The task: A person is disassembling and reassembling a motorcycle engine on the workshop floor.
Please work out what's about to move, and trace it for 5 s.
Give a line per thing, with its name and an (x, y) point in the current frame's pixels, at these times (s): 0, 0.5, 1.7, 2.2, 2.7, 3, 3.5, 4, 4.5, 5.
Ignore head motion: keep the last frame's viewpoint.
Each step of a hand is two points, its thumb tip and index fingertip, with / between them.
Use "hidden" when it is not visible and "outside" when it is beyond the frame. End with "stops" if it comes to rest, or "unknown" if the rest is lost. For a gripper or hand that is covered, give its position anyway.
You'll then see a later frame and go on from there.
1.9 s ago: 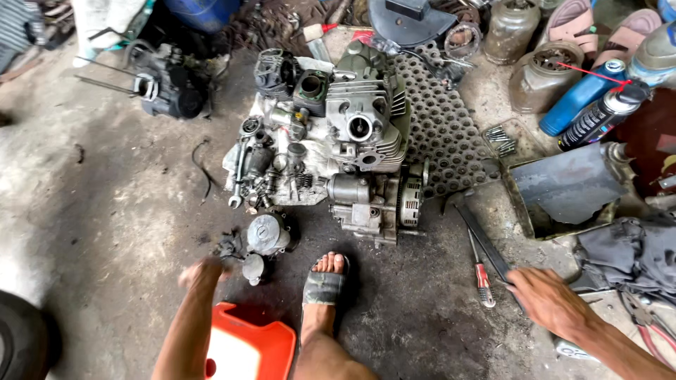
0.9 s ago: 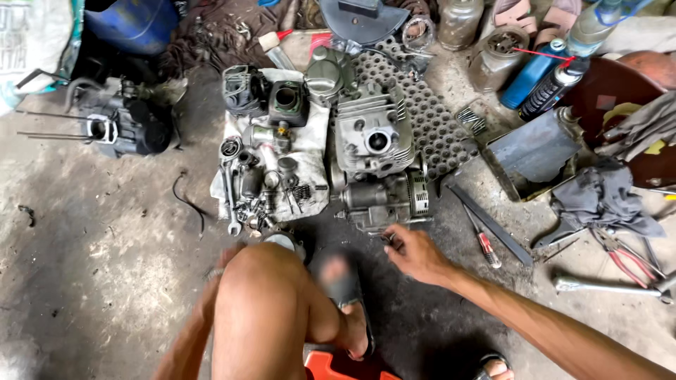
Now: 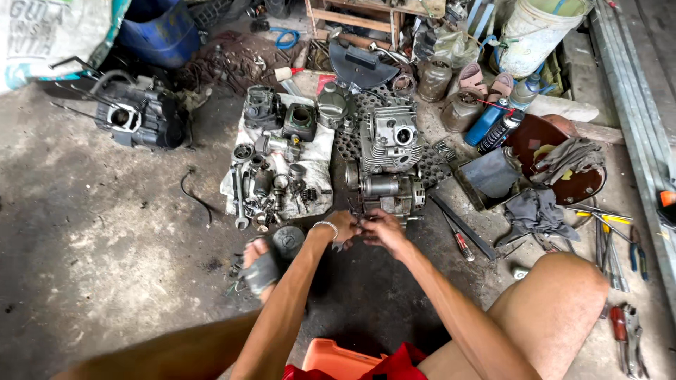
small open-end wrench: (357, 224) (338, 237) (347, 222) (345, 219) (342, 213) (343, 211) (346, 210) (346, 212) stops
left hand: (364, 240)/(357, 238) (331, 240)/(330, 241) (345, 230)/(339, 222) (345, 218)/(340, 222) (343, 211)/(338, 216) (345, 211)/(338, 218) (347, 209)/(339, 219) (349, 212)/(338, 213) (344, 218)/(341, 218) (346, 227)/(344, 221)
right hand: (360, 222)/(365, 216) (368, 232)/(373, 229) (412, 172)/(413, 174) (413, 177)/(413, 178) (416, 181)/(418, 183) (415, 178)/(414, 180) (413, 177)/(414, 177) (416, 177)/(415, 176) (414, 176)/(412, 179) (411, 170)/(411, 172)

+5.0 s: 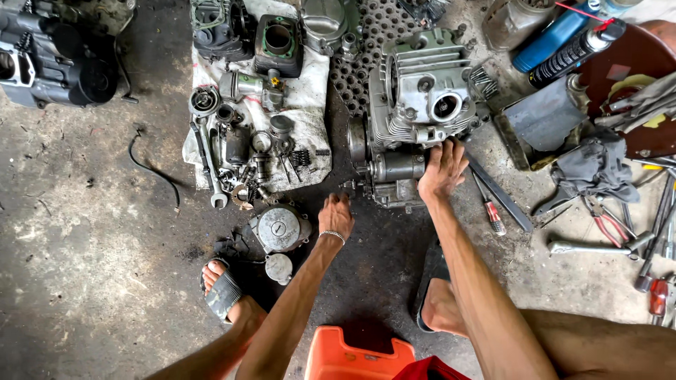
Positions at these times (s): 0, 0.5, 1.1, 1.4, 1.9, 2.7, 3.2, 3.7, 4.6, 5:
small open-end wrench: (344, 196) (353, 187) (359, 191) (362, 190) (347, 193) (345, 196) (342, 204) (346, 191) (347, 194) (356, 226)
left hand: (348, 211)/(345, 203) (344, 198)/(345, 199) (354, 205)/(351, 197) (361, 194)/(355, 201) (346, 198)/(341, 198) (344, 198)/(332, 174) (338, 216)/(340, 204) (337, 205)/(339, 193) (345, 198)/(337, 182) (355, 212)/(341, 187)

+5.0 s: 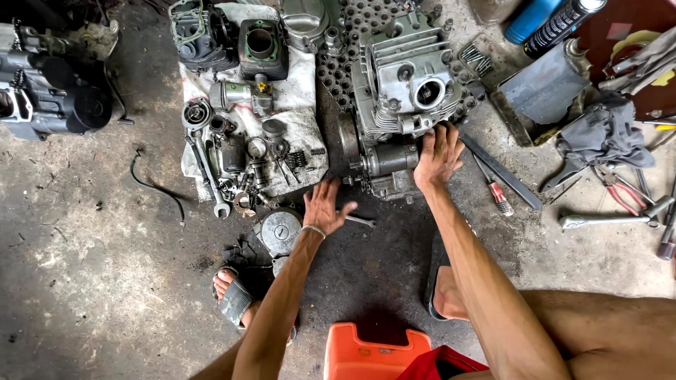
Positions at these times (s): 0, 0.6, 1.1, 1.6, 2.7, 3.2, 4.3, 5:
small open-end wrench: (359, 220) (365, 223) (365, 223) (368, 230) (351, 182) (332, 186) (349, 181) (363, 184)
left hand: (356, 206)/(340, 182) (351, 187)/(347, 179) (345, 185)/(339, 170) (357, 236)/(359, 220) (339, 204)/(339, 193) (327, 205)/(329, 187) (341, 195)/(338, 192) (354, 196)/(348, 198)

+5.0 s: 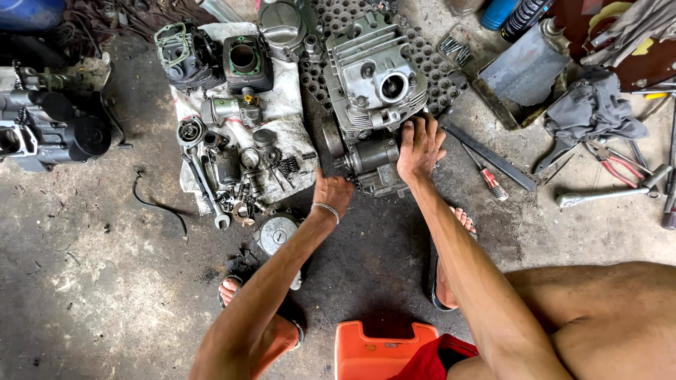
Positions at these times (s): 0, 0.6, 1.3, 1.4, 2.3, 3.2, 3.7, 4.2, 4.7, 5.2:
small open-end wrench: (351, 183) (339, 183) (331, 185) (327, 187) (334, 193) (335, 183) (352, 184) (332, 187) stops
left hand: (343, 195)/(338, 198) (336, 206)/(331, 194) (327, 209)/(327, 192) (322, 207)/(326, 193) (327, 201)/(325, 199) (329, 204)/(331, 191) (357, 193)/(344, 196) (328, 194)/(330, 191) (331, 197)/(315, 176) (331, 197)/(329, 194)

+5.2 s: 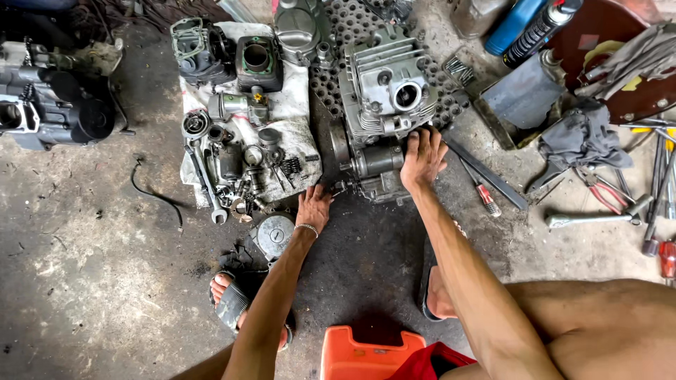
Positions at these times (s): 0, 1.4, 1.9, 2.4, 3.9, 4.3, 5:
small open-end wrench: (336, 194) (332, 190) (346, 186) (339, 187) (349, 186) (340, 187) (355, 187)
left hand: (333, 200)/(330, 198) (328, 212)/(328, 195) (341, 201)/(337, 197) (333, 212)/(335, 198) (340, 197)/(342, 198) (332, 201)/(330, 197) (350, 196)/(346, 200)

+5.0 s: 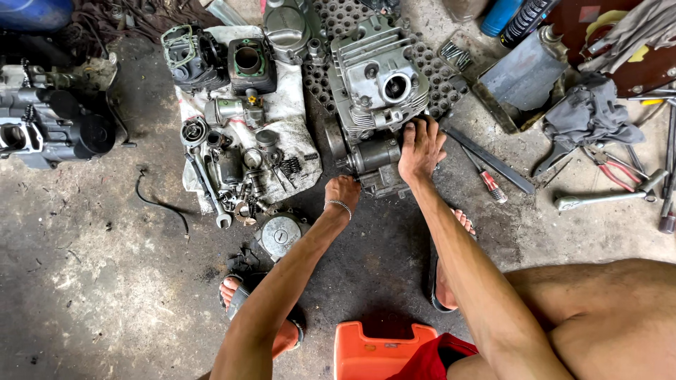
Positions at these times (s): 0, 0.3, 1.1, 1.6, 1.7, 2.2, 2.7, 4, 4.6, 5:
small open-end wrench: (355, 183) (340, 185) (337, 188) (330, 189) (331, 189) (343, 183) (332, 187) (331, 191) (339, 185) (337, 191)
left hand: (350, 192)/(347, 196) (334, 206)/(329, 201) (332, 192)/(325, 170) (321, 212)/(328, 194) (320, 206)/(328, 197) (335, 198)/(335, 190) (324, 205)/(330, 188) (332, 201)/(331, 199) (340, 204)/(330, 193) (337, 194)/(332, 184)

